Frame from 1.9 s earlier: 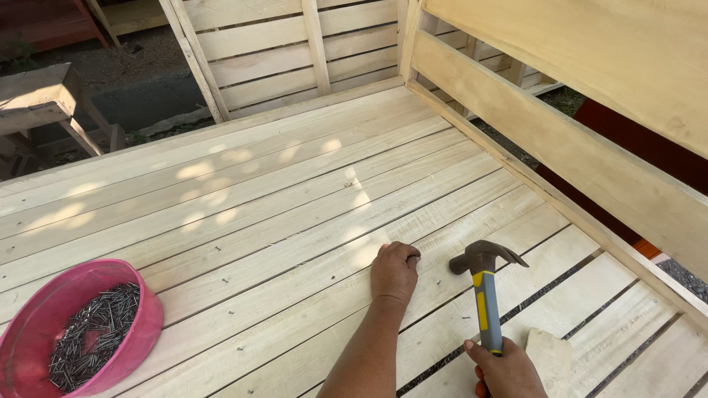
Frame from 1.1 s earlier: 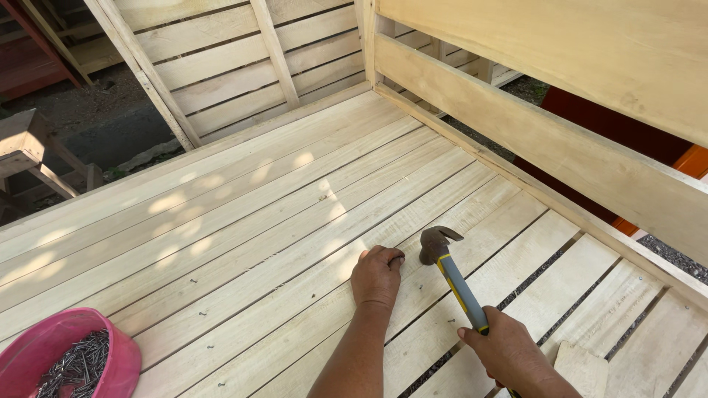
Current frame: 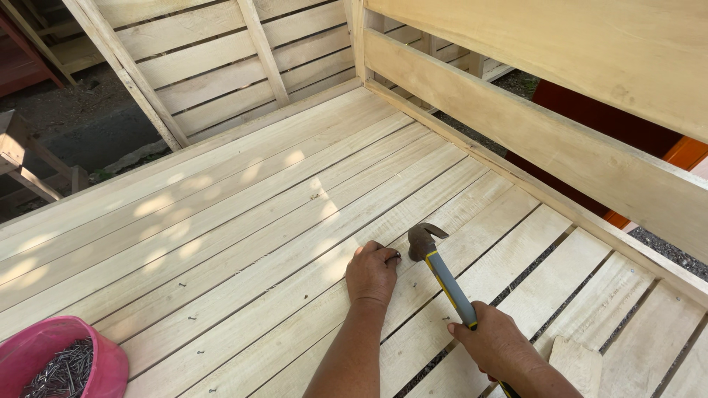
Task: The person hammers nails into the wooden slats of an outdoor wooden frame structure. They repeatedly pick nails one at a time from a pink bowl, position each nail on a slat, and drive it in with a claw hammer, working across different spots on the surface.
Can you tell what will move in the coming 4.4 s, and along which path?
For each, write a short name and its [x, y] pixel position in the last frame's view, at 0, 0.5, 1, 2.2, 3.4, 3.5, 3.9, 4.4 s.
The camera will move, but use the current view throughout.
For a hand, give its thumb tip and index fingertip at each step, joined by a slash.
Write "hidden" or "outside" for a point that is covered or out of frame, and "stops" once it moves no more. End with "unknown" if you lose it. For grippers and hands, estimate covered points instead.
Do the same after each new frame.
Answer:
claw hammer with grey, yellow and black handle: [465, 311] [462, 307] [459, 304] [443, 309] [468, 303] [462, 306] [466, 308] [456, 312]
left hand: [399, 259]/[397, 257] [395, 259]/[393, 258] [395, 259]/[394, 259] [378, 290]/[380, 275] [394, 269]/[391, 249] [400, 268]/[398, 252] [400, 256]/[396, 252] [396, 260]/[395, 260]
right hand: [450, 327]/[469, 331] [446, 315]/[464, 330] [442, 311]/[458, 324] [428, 320]/[448, 329] [449, 304]/[460, 329] [444, 309]/[456, 332] [447, 309]/[459, 331] [440, 318]/[456, 335]

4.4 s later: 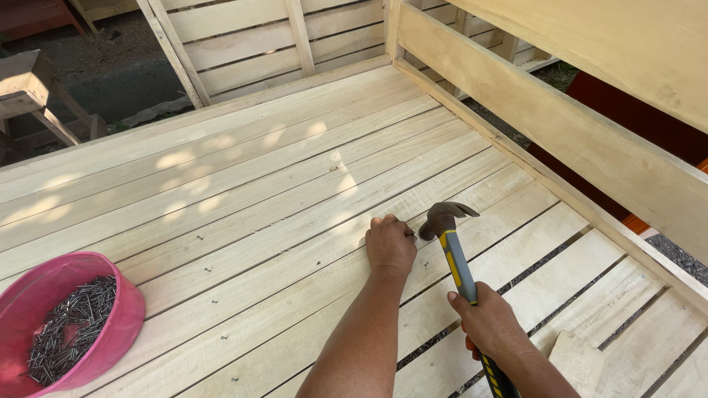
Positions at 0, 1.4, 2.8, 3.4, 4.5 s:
claw hammer with grey, yellow and black handle: [468, 292] [464, 294] [461, 294] [408, 326] [305, 349]
left hand: [412, 237]/[411, 237] [397, 267]/[389, 251] [395, 269]/[389, 256] [366, 304]/[360, 285] outside/[104, 379]
right hand: [452, 295]/[464, 314] [445, 295]/[460, 310] [442, 298]/[453, 318] [391, 336]/[408, 352] [278, 361]/[300, 379]

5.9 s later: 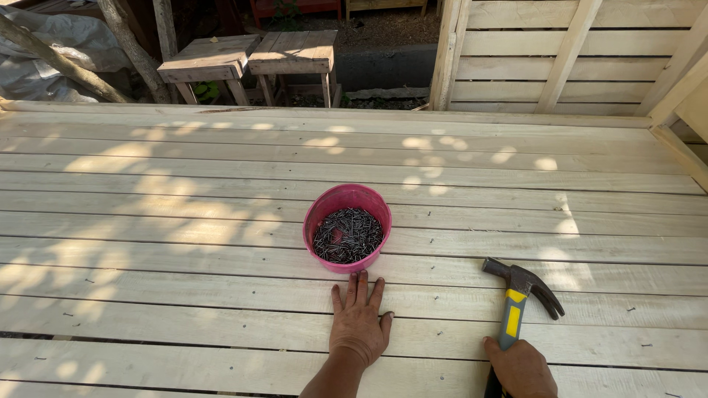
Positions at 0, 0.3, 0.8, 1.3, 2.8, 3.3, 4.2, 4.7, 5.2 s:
claw hammer with grey, yellow and black handle: [507, 342] [505, 341] [504, 343] [505, 345] [497, 346] [498, 351] [483, 306] [475, 282] [471, 263]
left hand: [390, 312]/[378, 278] [393, 310]/[381, 276] [402, 316]/[383, 277] [402, 318]/[383, 279] [398, 315]/[373, 274] [355, 328]/[348, 288] [345, 328]/[329, 286] [348, 321]/[333, 282] [378, 282]/[352, 245]
right hand: [484, 338]/[508, 361] [471, 347]/[506, 365] [472, 349]/[506, 364] [472, 356]/[507, 365] [487, 365]/[514, 333] [491, 372]/[511, 362] [476, 325]/[490, 328] [467, 295]/[481, 298] [465, 274]/[479, 279]

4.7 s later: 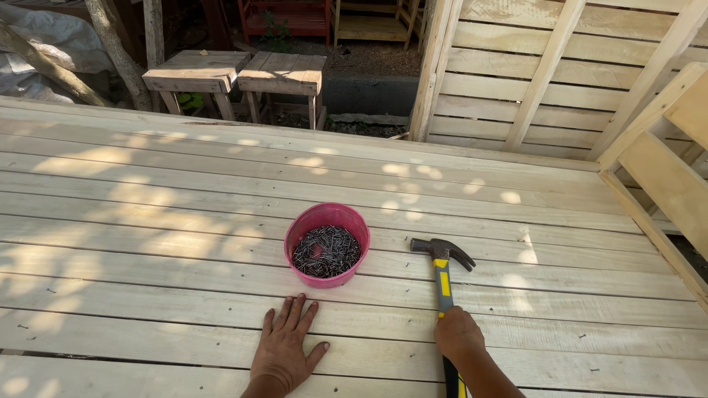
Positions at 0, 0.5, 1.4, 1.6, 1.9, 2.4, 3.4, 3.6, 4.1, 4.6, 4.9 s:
claw hammer with grey, yellow and black handle: [446, 305] [443, 287] [452, 240] [449, 226] [444, 206] [438, 209] [435, 203] stops
pink bowl of nails: [327, 244] [327, 244] [327, 244] [327, 244] [327, 244] [327, 244] [327, 244] [327, 244] [327, 244] [344, 193] [346, 183]
left hand: [326, 341]/[312, 301] [355, 302]/[332, 265] [353, 297]/[332, 266] [348, 301]/[328, 268] [350, 306]/[325, 268] [355, 270]/[321, 244] [351, 173]/[342, 162] [384, 163]/[384, 154] [386, 165]/[365, 151] stops
right hand: [438, 318]/[451, 321] [437, 297]/[449, 303] [451, 254]/[460, 250] [447, 237]/[457, 235] [444, 215]/[452, 212] [430, 206]/[446, 192] [427, 196]/[441, 181] [427, 195]/[441, 180] [428, 207]/[443, 192] [428, 212]/[443, 197] [428, 202]/[442, 189]

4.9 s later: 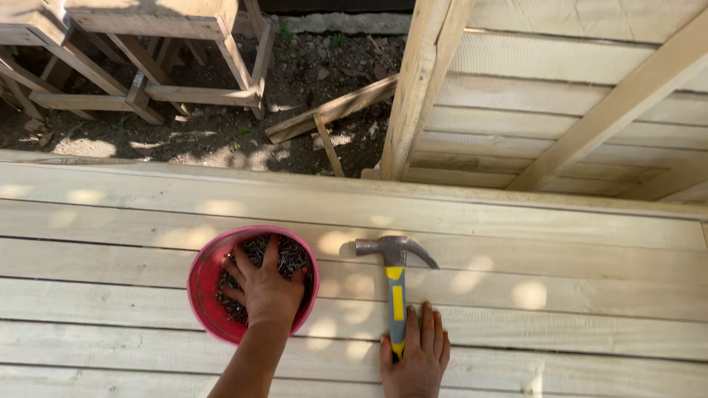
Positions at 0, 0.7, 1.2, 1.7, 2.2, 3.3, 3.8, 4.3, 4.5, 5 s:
claw hammer with grey, yellow and black handle: [397, 335] [397, 335] [397, 335] [404, 313] [407, 297] [406, 281] stops
pink bowl of nails: [253, 285] [234, 280] [216, 284] stops
small steel nail: hidden hidden hidden hidden [251, 282] [301, 240] [342, 218] [346, 209] [352, 208] [343, 207]
left hand: [306, 271]/[275, 234] [234, 268]/[234, 265] [235, 270]/[239, 264] [238, 288]/[249, 281] [249, 285]/[254, 277] [300, 236]/[303, 231] [344, 216]/[343, 212] [346, 209]/[346, 208] [350, 209]/[350, 208] [346, 208]/[344, 207]
right hand: [384, 337]/[414, 308] [385, 342]/[414, 315] [384, 342]/[413, 316] [389, 327]/[407, 311] [397, 304]/[390, 313] [397, 293]/[410, 291] stops

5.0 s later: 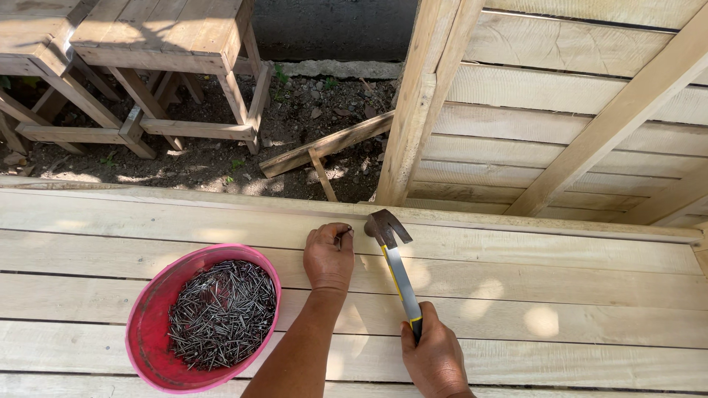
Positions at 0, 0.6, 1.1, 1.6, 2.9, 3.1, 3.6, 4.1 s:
claw hammer with grey, yellow and black handle: [414, 314] [411, 314] [412, 316] [409, 320] [418, 332] [415, 320] [412, 326] [410, 320]
left hand: [349, 233]/[347, 232] [350, 235]/[349, 231] [349, 235]/[347, 231] [347, 236]/[347, 233] [329, 280]/[316, 242] [330, 280]/[318, 243] [324, 291]/[316, 244] [324, 292]/[315, 244]
right hand: [403, 325]/[416, 322] [397, 327]/[411, 331] [393, 320]/[407, 332] [391, 322]/[406, 331] [398, 335]/[418, 347] [398, 328]/[415, 346] [389, 333]/[404, 345] [384, 320]/[397, 340]

